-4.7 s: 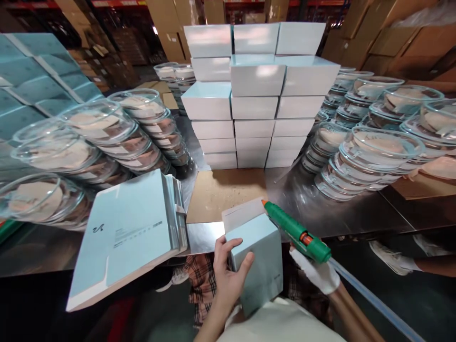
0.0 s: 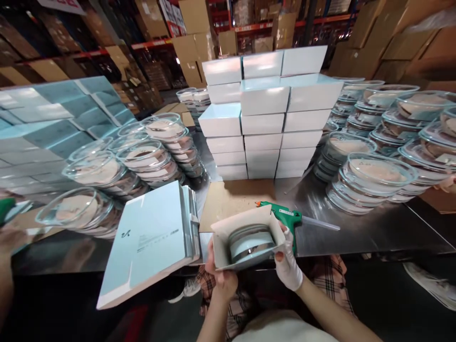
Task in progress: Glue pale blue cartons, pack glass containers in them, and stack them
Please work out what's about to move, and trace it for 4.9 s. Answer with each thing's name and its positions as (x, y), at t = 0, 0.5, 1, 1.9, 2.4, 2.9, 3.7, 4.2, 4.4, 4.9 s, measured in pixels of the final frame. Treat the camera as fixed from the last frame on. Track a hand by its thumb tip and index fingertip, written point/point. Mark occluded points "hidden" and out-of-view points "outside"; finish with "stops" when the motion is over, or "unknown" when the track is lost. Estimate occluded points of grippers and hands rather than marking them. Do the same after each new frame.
green hot glue gun: (284, 217) (284, 217) (283, 211) (300, 253) (314, 220) (284, 208) stops
pale blue carton: (247, 239) (248, 240) (240, 253) (271, 269) (256, 266) (266, 268) stops
right hand: (279, 247)/(267, 219) (282, 220)/(281, 209) (286, 224)/(290, 228) (295, 268)/(300, 266) (301, 232)/(297, 237) (283, 228)/(280, 223) (276, 239)/(274, 222) (281, 248)/(277, 225) (281, 256)/(278, 237) (281, 263)/(273, 248)

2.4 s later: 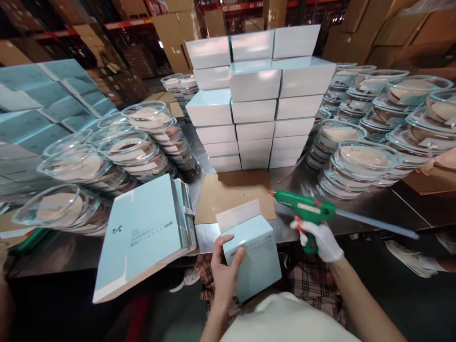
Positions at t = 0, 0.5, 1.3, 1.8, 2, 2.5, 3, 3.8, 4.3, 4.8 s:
green hot glue gun: (306, 208) (278, 198) stops
pale blue carton: (252, 255) (261, 256) (262, 256) (261, 253) (260, 254) (261, 256) (259, 256) (221, 161) (202, 91) (201, 85)
pale blue carton: (137, 233) (137, 233) (137, 233) (137, 233) (137, 233) (137, 233) (137, 233) (137, 233) (137, 233) (115, 232)
left hand: (242, 245)/(233, 240) (246, 250)/(238, 241) (247, 248)/(235, 235) (248, 253)/(230, 244) (247, 253)/(219, 236) (248, 249)/(247, 246) (242, 241)/(244, 241) (162, 290)/(113, 280) (117, 280)/(90, 276) (117, 237)/(60, 251)
right hand: (294, 220)/(290, 225) (277, 216)/(274, 212) (271, 227)/(268, 212) (276, 236)/(271, 214) (275, 243)/(272, 226) (275, 249)/(267, 237) (275, 232)/(272, 231) (231, 179)/(215, 176) (192, 91)/(183, 66) (258, 238)/(246, 227)

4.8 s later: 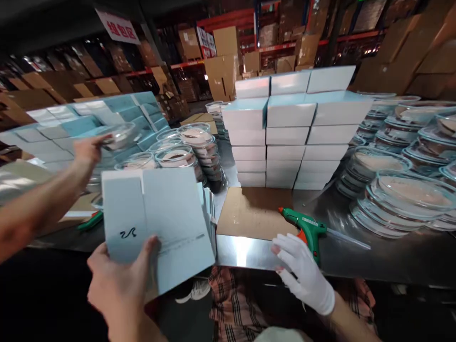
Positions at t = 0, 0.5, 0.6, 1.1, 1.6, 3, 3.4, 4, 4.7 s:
green hot glue gun: (305, 226) (305, 226) (305, 226) (305, 226) (305, 226) hidden (330, 264) (308, 223) (308, 223)
pale blue carton: (157, 228) (261, 302) (267, 317) (281, 284) (284, 279) (285, 282) (276, 286) (278, 291) (279, 297)
left hand: (160, 233)/(118, 236) (240, 303)/(240, 278) (249, 329)/(248, 284) (256, 300)/(236, 259) (263, 297)/(257, 270) (278, 272)/(273, 261) (264, 275)/(258, 263) (260, 278)/(252, 265) (249, 264)/(247, 261)
right hand: (282, 263)/(272, 247) (286, 270)/(279, 274) (290, 279)/(281, 310) (317, 317)/(316, 260) (311, 268)/(301, 253) unknown

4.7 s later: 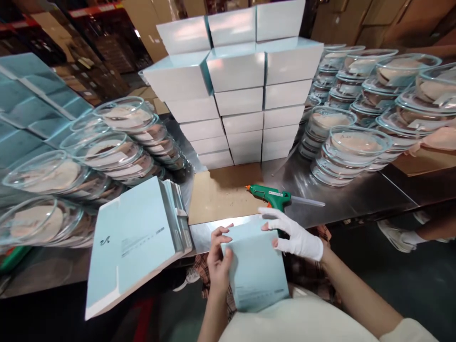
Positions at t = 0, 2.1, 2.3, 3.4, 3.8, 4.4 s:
green hot glue gun: (271, 197) (271, 197) (271, 197) (275, 190) (276, 245) hidden
pale blue carton: (256, 263) hidden (252, 224) (250, 252) (257, 257) (251, 251)
round lidded glass container: (358, 143) hidden (252, 225) hidden hidden hidden
right hand: (274, 249)/(266, 227) (315, 211)/(301, 190) (294, 238)/(296, 195) (278, 209)/(280, 206) (275, 255)/(278, 253) unknown

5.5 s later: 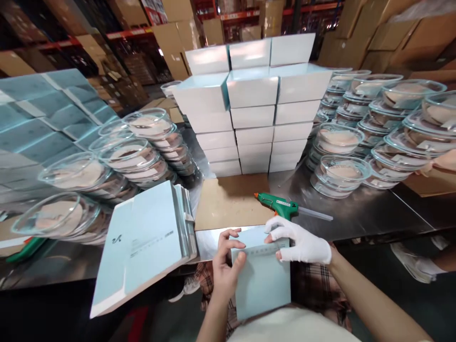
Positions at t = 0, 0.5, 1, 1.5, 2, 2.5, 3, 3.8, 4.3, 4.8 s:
green hot glue gun: (279, 205) (279, 205) (279, 205) (279, 205) (279, 205) (279, 205) (279, 205) (286, 203) (293, 209) (302, 215)
pale blue carton: (261, 273) (274, 160) (295, 52) (310, 56) stops
pale blue carton: (138, 244) (138, 244) (153, 234) (186, 226) (239, 260) (254, 283) (258, 252) (260, 272) (269, 263) (258, 267)
left hand: (240, 248)/(239, 247) (186, 264)/(174, 226) (135, 224)/(112, 234) (179, 236)/(144, 227) (222, 263)/(223, 251) (240, 299)/(237, 262) unknown
right hand: (272, 257)/(264, 238) (281, 203)/(279, 206) (308, 62)/(318, 63) (260, 211)/(249, 205) (262, 238)/(260, 228) (284, 261)/(273, 261) (281, 249)/(271, 228) (285, 220)/(285, 222) unknown

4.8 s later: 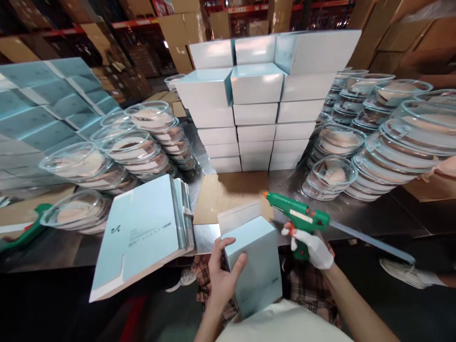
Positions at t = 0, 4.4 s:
green hot glue gun: (299, 214) (268, 202)
right hand: (287, 225)/(282, 227) (297, 242)/(291, 206)

